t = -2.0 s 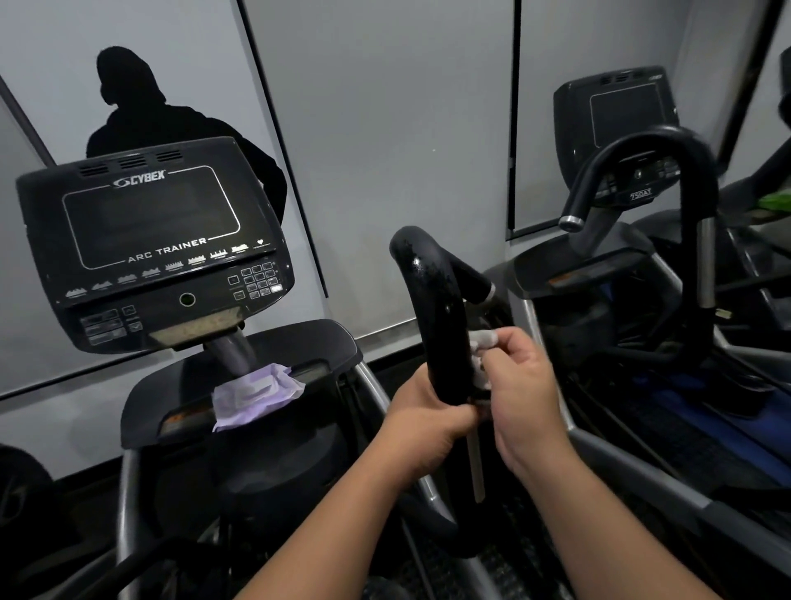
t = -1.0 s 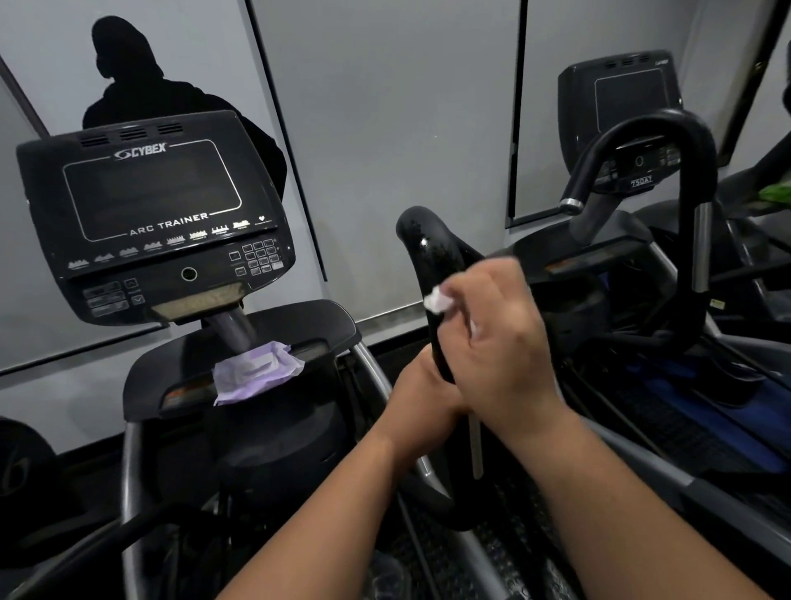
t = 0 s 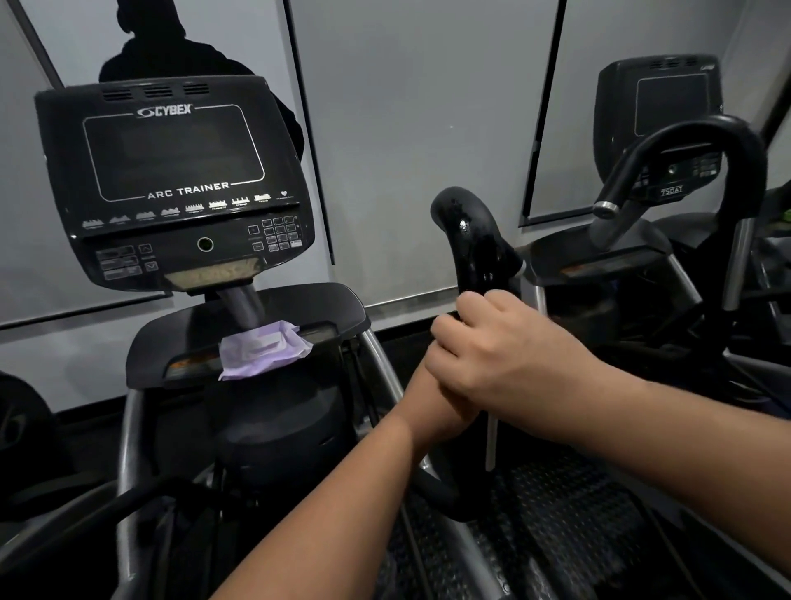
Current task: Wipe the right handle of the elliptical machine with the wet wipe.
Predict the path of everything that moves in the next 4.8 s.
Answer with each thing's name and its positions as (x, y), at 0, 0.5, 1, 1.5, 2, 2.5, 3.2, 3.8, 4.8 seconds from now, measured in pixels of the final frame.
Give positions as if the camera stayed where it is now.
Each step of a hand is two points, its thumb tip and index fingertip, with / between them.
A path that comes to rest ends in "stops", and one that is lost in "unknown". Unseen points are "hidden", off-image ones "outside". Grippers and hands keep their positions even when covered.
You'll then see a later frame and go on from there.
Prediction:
crumpled white wet wipe: (447, 261) (443, 253) (468, 208) (497, 225) (519, 244) (508, 282) (452, 183) (484, 181) (463, 187)
left hand: (475, 378)/(471, 339) (510, 383)/(498, 358) (512, 385)/(499, 361) (508, 385)/(499, 363) (513, 384)/(502, 360) (513, 382)/(502, 367) (513, 380)/(503, 351) (476, 181)/(489, 172) (461, 185)/(463, 190)
right hand: (460, 347)/(456, 356) (477, 241)/(471, 247) (493, 212)/(486, 209) (511, 240)/(502, 233) (512, 250)/(510, 251) (521, 280)/(512, 281) (461, 169)/(452, 183) (492, 180)/(491, 166) (490, 218)/(493, 227)

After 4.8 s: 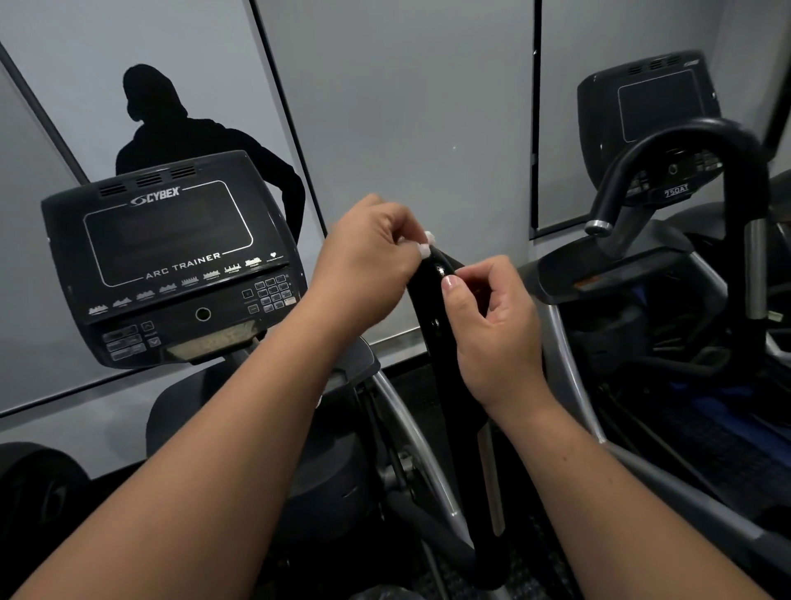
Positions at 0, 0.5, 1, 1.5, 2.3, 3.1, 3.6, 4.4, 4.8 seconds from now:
crumpled white wet wipe: (423, 245) (392, 256) (384, 265) (390, 269) (409, 231) (404, 237) (435, 231) (446, 233) (441, 243)
left hand: (420, 243)/(422, 248) (390, 279)/(396, 265) (400, 280)/(385, 267) (419, 274)/(399, 268) (398, 237)/(413, 233) (393, 244)/(412, 243) (426, 240)/(438, 238) (426, 234)/(442, 222) (433, 232)/(443, 215)
right hand: (450, 277)/(454, 285) (452, 278)/(454, 285) (453, 278)/(451, 286) (456, 279)/(454, 289) (469, 275)/(457, 293) (520, 268)/(495, 292) (516, 278)/(487, 301) (517, 278)/(497, 303) (443, 237)/(440, 203)

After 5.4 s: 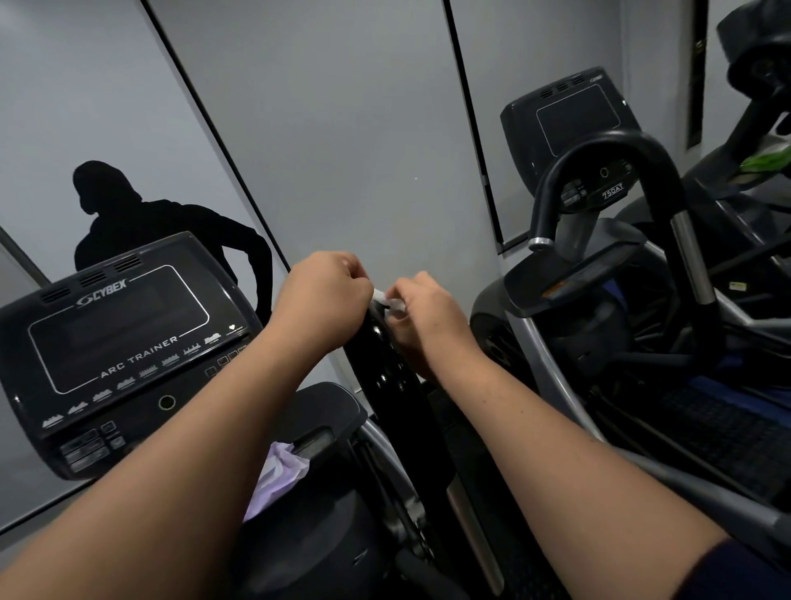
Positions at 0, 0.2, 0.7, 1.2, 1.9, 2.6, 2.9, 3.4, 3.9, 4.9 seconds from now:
crumpled white wet wipe: (389, 302) (421, 311) (409, 308) (402, 298) (445, 321) (427, 298) (428, 311) (442, 312) (471, 329) (464, 351)
right hand: (391, 309)/(390, 303) (429, 315)/(430, 318) (421, 325)/(418, 321) (415, 303)/(415, 307) (446, 329)/(449, 331) (438, 294)/(432, 301) (422, 306)/(434, 319) (438, 303)/(447, 321) (467, 334)/(464, 341) (454, 364)/(457, 348)

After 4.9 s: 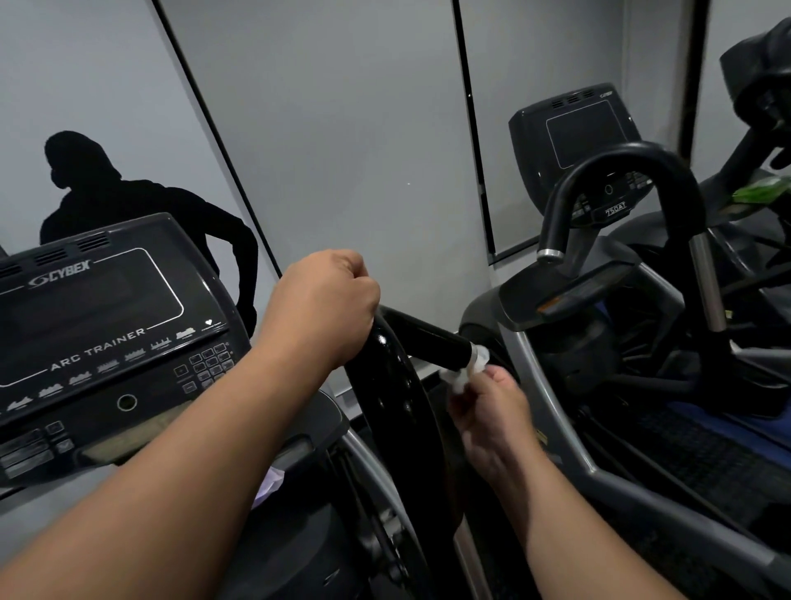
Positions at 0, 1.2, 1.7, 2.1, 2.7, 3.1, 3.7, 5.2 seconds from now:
crumpled white wet wipe: (467, 367) hidden hidden hidden (344, 315) (409, 405) (460, 509) outside
right hand: (455, 380)/(461, 364) (447, 369)/(439, 358) (468, 338)/(450, 356) (467, 339)/(455, 354) (469, 301)/(453, 283) (398, 445)/(376, 392) (447, 540)/(439, 535) outside

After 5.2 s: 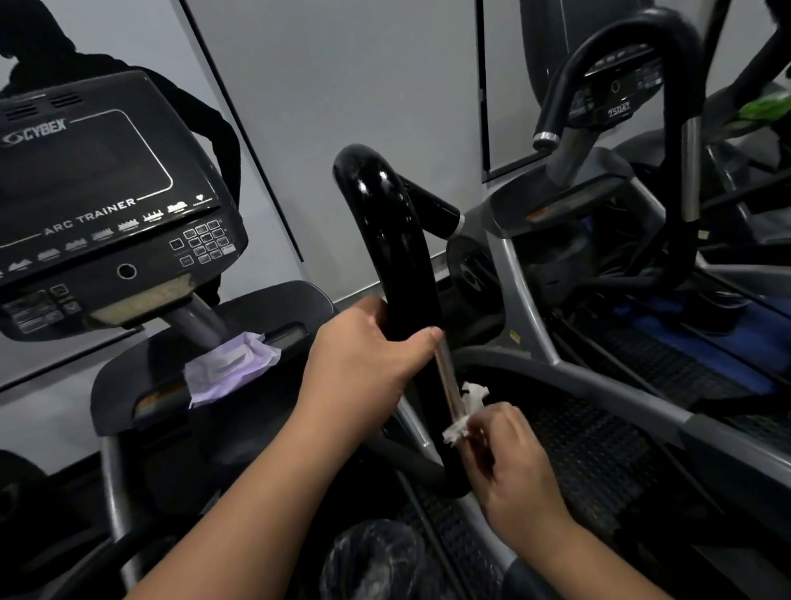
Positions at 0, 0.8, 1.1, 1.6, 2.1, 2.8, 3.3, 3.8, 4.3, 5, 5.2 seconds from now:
crumpled white wet wipe: (466, 412) (460, 400) (451, 340) (454, 350) (407, 378) (392, 363) (402, 398) (410, 393) (437, 373) (454, 456) (452, 426)
left hand: (439, 326)/(414, 330) (438, 331)/(415, 329) (442, 330)/(416, 325) (441, 331)/(413, 333) (386, 356)/(400, 343) (393, 339)/(397, 336) (408, 370)/(410, 378) (408, 374)/(406, 376) (427, 353)/(421, 360) (448, 432)/(437, 447) (443, 400)/(429, 418)
right hand: (464, 432)/(466, 431) (459, 411)/(456, 406) (446, 345)/(444, 326) (448, 357)/(444, 355) (452, 374)/(442, 379) (451, 345)/(432, 335) (453, 370)/(443, 368) (452, 372)/(442, 371) (448, 371)/(443, 373) (462, 389)/(444, 373) (463, 391)/(445, 373)

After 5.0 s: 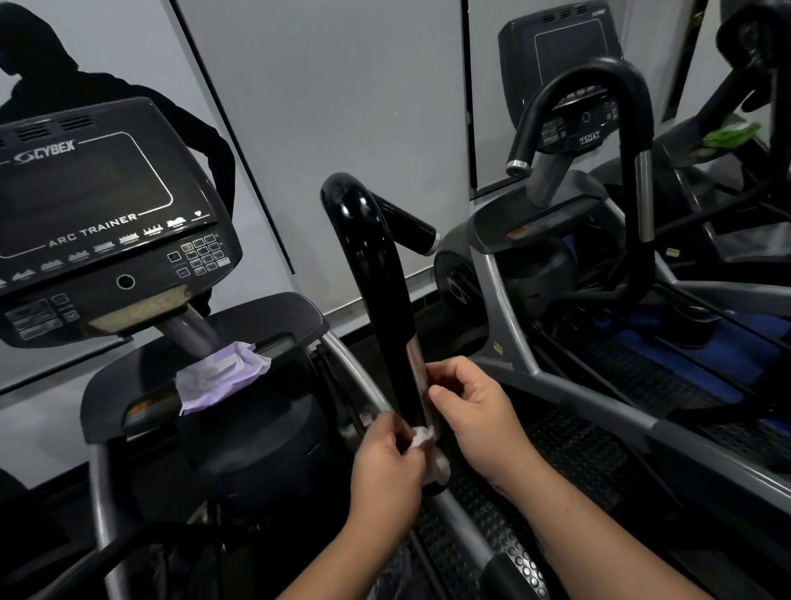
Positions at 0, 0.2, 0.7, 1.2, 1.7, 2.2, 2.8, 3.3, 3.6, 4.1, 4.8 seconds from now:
crumpled white wet wipe: (428, 450) (426, 423) (440, 458) (444, 452) (447, 490) (449, 502) (453, 472) hidden hidden hidden hidden
left hand: (423, 429)/(413, 442) (419, 400)/(405, 416) (435, 451)/(432, 454) (445, 431)/(419, 415) (445, 436)/(433, 420) (448, 438)/(433, 422) (446, 440)/(434, 423) (446, 441)/(436, 423) (447, 439)/(435, 421) (447, 436)/(434, 413) (433, 446)/(439, 445)
right hand: (436, 390)/(420, 375) (437, 392)/(420, 375) (432, 492)/(427, 453) (437, 462)/(442, 448) (452, 474)/(449, 470) (447, 479)/(444, 477) (455, 480)/(444, 464) (457, 478)/(435, 470) (448, 473)/(432, 470) (442, 451)/(432, 451) (431, 454)/(430, 456)

